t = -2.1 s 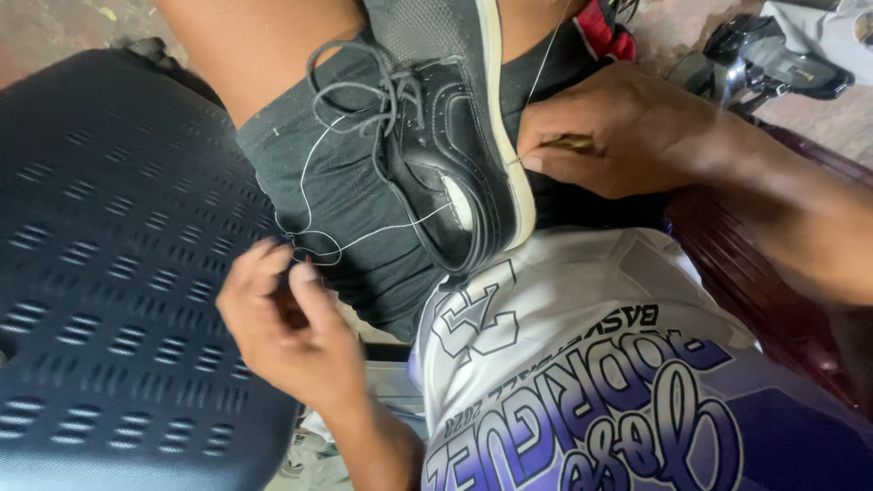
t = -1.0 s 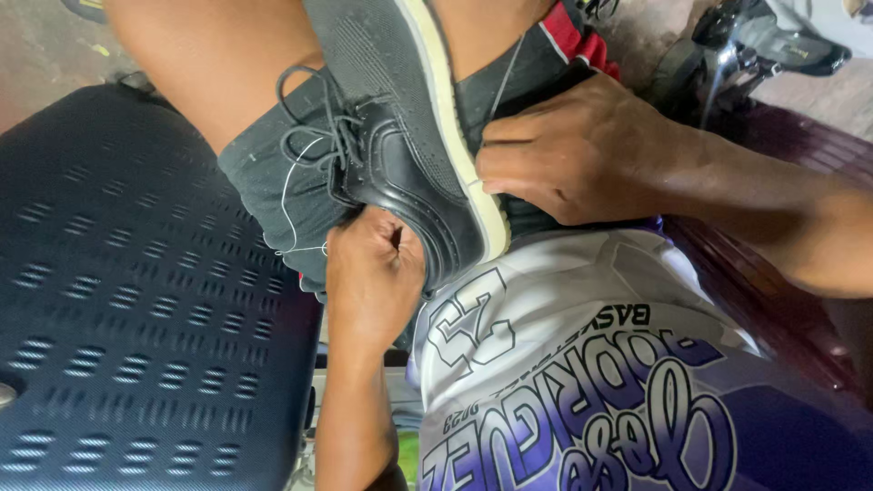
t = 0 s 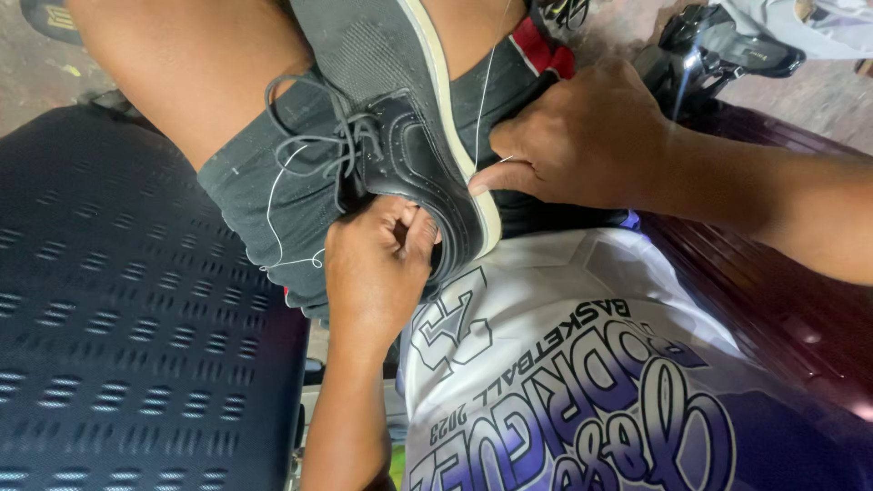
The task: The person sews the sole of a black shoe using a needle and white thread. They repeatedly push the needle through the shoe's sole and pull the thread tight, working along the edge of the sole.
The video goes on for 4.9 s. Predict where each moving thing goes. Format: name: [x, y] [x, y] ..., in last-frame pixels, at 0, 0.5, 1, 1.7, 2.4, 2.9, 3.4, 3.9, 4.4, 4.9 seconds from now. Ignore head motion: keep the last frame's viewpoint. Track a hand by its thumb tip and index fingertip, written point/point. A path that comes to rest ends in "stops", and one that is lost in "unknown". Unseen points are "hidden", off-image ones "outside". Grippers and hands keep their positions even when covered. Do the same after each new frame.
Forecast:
black shoe with cream sole: [398, 130] [405, 127] [409, 116] [414, 101] [414, 104] [401, 98] [403, 97] [408, 117] [406, 121] [411, 131]
wooden-handled sewing awl: [505, 160] [525, 138] [560, 136] [564, 118] [575, 178] [551, 173] [529, 169] [509, 166] [499, 169] [510, 162]
white thread: [273, 225] [275, 224] [278, 218] [304, 218] [303, 222] [519, 117] [299, 231] [289, 214] [346, 255] [386, 236]
left hand: [430, 208]/[425, 215] [423, 208]/[418, 205] [440, 223]/[429, 207] [471, 180]/[466, 177] [500, 216]/[492, 115] [500, 228]/[439, 100] [501, 222]/[438, 93] [412, 230]/[404, 223] [292, 296]/[292, 331] [398, 216]/[356, 203]
right hand: [481, 192]/[548, 158] [495, 175]/[581, 139] [542, 167]/[627, 141] [512, 177]/[506, 108] [540, 209]/[546, 201] [599, 82]/[596, 70] [530, 191]/[511, 164] [485, 235]/[471, 150] [463, 232]/[461, 160] [475, 228]/[472, 150]

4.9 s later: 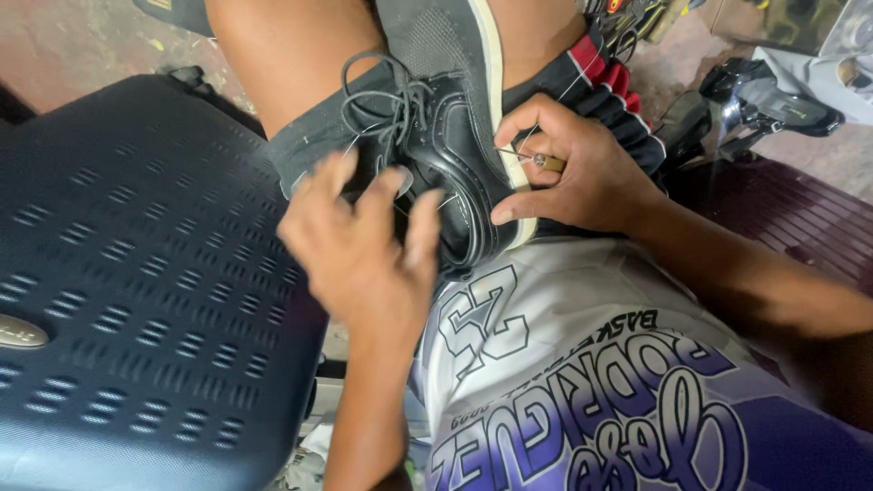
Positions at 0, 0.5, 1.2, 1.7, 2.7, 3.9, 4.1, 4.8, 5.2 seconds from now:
black shoe with cream sole: [450, 120] [444, 105] [444, 106] [448, 105] [430, 95] [426, 114] [427, 113] [438, 113] [435, 121]
wooden-handled sewing awl: [539, 160] [529, 163] [538, 164] [538, 141] [498, 143] [518, 198] [516, 195] [506, 177] [501, 168]
white thread: [416, 214] [394, 210] [342, 179] [343, 173] [347, 184] [341, 168] stops
left hand: [430, 198]/[393, 179] [369, 148]/[350, 137] [457, 210]/[439, 217] [444, 196]/[429, 211] [454, 206]/[442, 215] [459, 218]/[453, 222] [459, 215]/[455, 224] [468, 198]/[459, 207] [456, 206]/[445, 234]
right hand: [500, 220]/[504, 146] [493, 226]/[497, 152] [505, 223]/[496, 115] [508, 201]/[506, 113] [461, 142]/[492, 153] [555, 196]/[522, 183] [546, 196]/[514, 179] [552, 190]/[527, 176] [534, 161]/[529, 168]

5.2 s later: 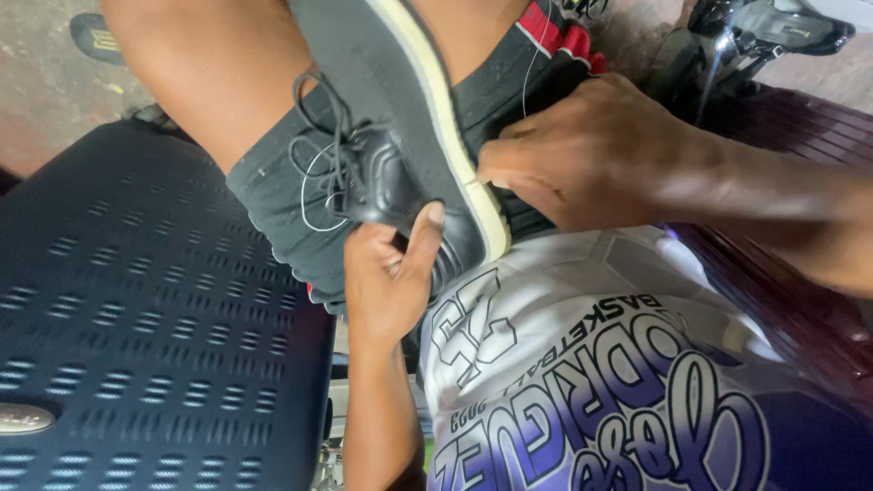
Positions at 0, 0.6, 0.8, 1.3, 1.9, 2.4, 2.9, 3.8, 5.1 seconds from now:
black shoe with cream sole: [402, 134] [396, 138] [391, 136] [389, 135] [410, 145] [412, 132] [408, 129] [410, 135] [407, 107]
wooden-handled sewing awl: [477, 180] [536, 164] [524, 167] [486, 174] [521, 153] [489, 169] [475, 170] [479, 167] [581, 131]
white thread: [306, 198] [306, 198] [306, 198] [306, 198] [323, 257] [312, 221] [320, 210] [315, 211] [326, 212]
left hand: [438, 217]/[431, 245] [459, 229]/[440, 230] [452, 224]/[437, 232] [449, 217]/[434, 222] [281, 301]/[262, 298] [402, 241]/[397, 244] [398, 209]/[413, 221] [418, 221]/[415, 232] [525, 171]/[516, 137]
right hand: [511, 170]/[508, 176] [504, 175]/[493, 180] [496, 179]/[493, 181] [472, 180]/[493, 173] [486, 172]/[505, 166] [495, 173]/[498, 165] [500, 177]/[489, 160] [476, 190]/[505, 161] [543, 158]/[625, 139]

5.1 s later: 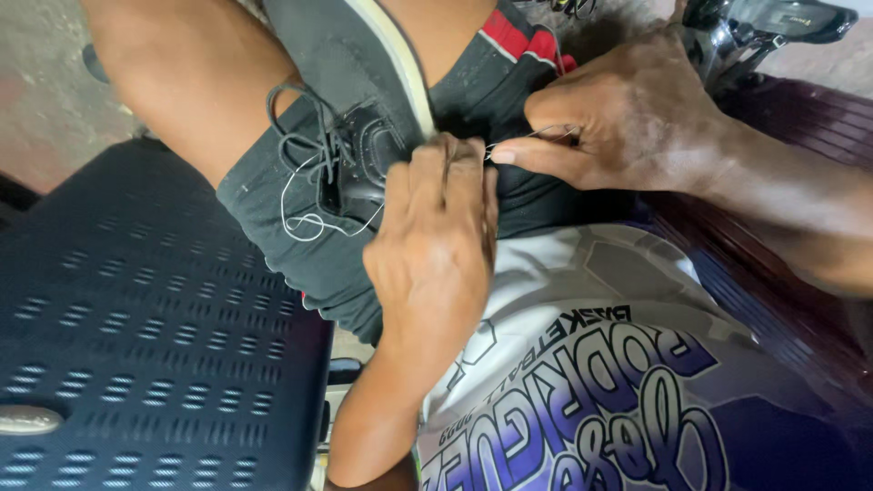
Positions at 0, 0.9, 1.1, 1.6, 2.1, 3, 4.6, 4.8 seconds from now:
black shoe with cream sole: [368, 120] [376, 117] [378, 117] [363, 108] [360, 105] [380, 134] [425, 98] [417, 121]
wooden-handled sewing awl: [548, 132] [580, 179] [565, 160] hidden hidden [485, 169] hidden hidden
white thread: [300, 221] [501, 196] [485, 197] [467, 143] [474, 125] [295, 201] [331, 222] [328, 222]
left hand: [486, 174]/[474, 142] [453, 193]/[455, 121] [478, 208]/[463, 107] [488, 213]/[387, 97] [488, 200]/[382, 74] [403, 216]/[380, 249] [439, 207]/[426, 189] [436, 208]/[422, 214]
right hand: [513, 161]/[592, 138] [550, 228]/[559, 216] [521, 199]/[537, 186] [505, 115]/[515, 112] [538, 145]/[523, 120] [448, 241]/[440, 161] [470, 159]/[461, 102] [483, 197]/[465, 137]

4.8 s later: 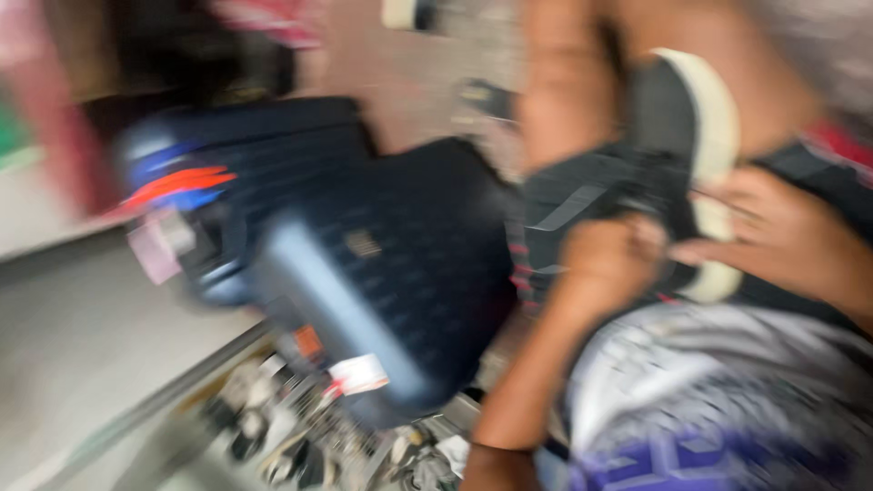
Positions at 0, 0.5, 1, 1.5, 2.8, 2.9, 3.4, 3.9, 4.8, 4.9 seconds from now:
black shoe with cream sole: [675, 170] [660, 152] [648, 154] [647, 154] [638, 146] [636, 150] [631, 152] [633, 163] stops
wooden-handled sewing awl: hidden [726, 210] [756, 192] [793, 170] [725, 179] [712, 186] [727, 193] [793, 173] [732, 146] [726, 143]
white thread: [568, 208] [564, 202] [551, 198] [550, 199] [544, 204] [543, 207] [538, 213] [539, 214] [570, 187] [566, 190]
left hand: [658, 240]/[639, 244] [622, 238]/[617, 242] [625, 220]/[593, 239] [627, 235]/[620, 236] [622, 225]/[602, 229] [623, 223]/[604, 228] [622, 219]/[613, 226] [616, 223]/[612, 228] [607, 220]/[604, 230] [605, 221]/[602, 233]
right hand: [704, 261]/[711, 204] [669, 262]/[693, 198] [726, 245]/[738, 138] [733, 178]/[744, 180] [656, 199]/[711, 173] [648, 224]/[710, 183] [663, 235]/[712, 195] [730, 191]/[760, 178] [732, 138]/[728, 164] [704, 143]/[711, 168]

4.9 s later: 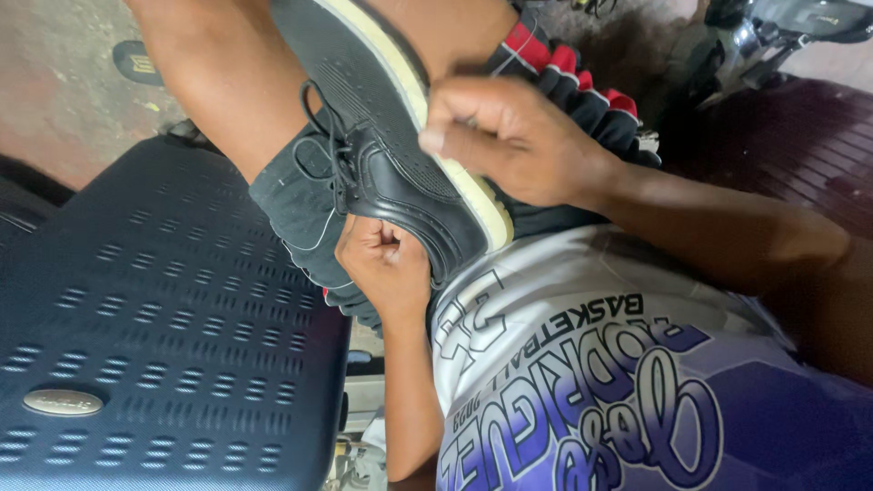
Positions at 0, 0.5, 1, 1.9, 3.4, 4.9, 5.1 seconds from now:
black shoe with cream sole: [385, 139] [383, 146] [375, 163] [379, 163] [383, 170] [400, 155] [402, 150]
wooden-handled sewing awl: [460, 115] [427, 106] [478, 203] [457, 199] [505, 169] [503, 150] [506, 144]
white thread: [322, 239] [314, 241] [510, 234] [484, 124] [452, 162] [305, 232] [385, 250]
left hand: [396, 217]/[399, 233] [429, 213]/[415, 204] [417, 232]/[418, 236] [427, 229]/[426, 233] [425, 224]/[426, 234] [415, 253]/[407, 242] [357, 266]/[361, 272]
right hand: [436, 131]/[457, 152] [447, 127]/[449, 156] [531, 191]/[498, 179] [511, 215]/[475, 190] [475, 188]/[466, 189] [475, 170]/[476, 169] [477, 166]/[476, 163]

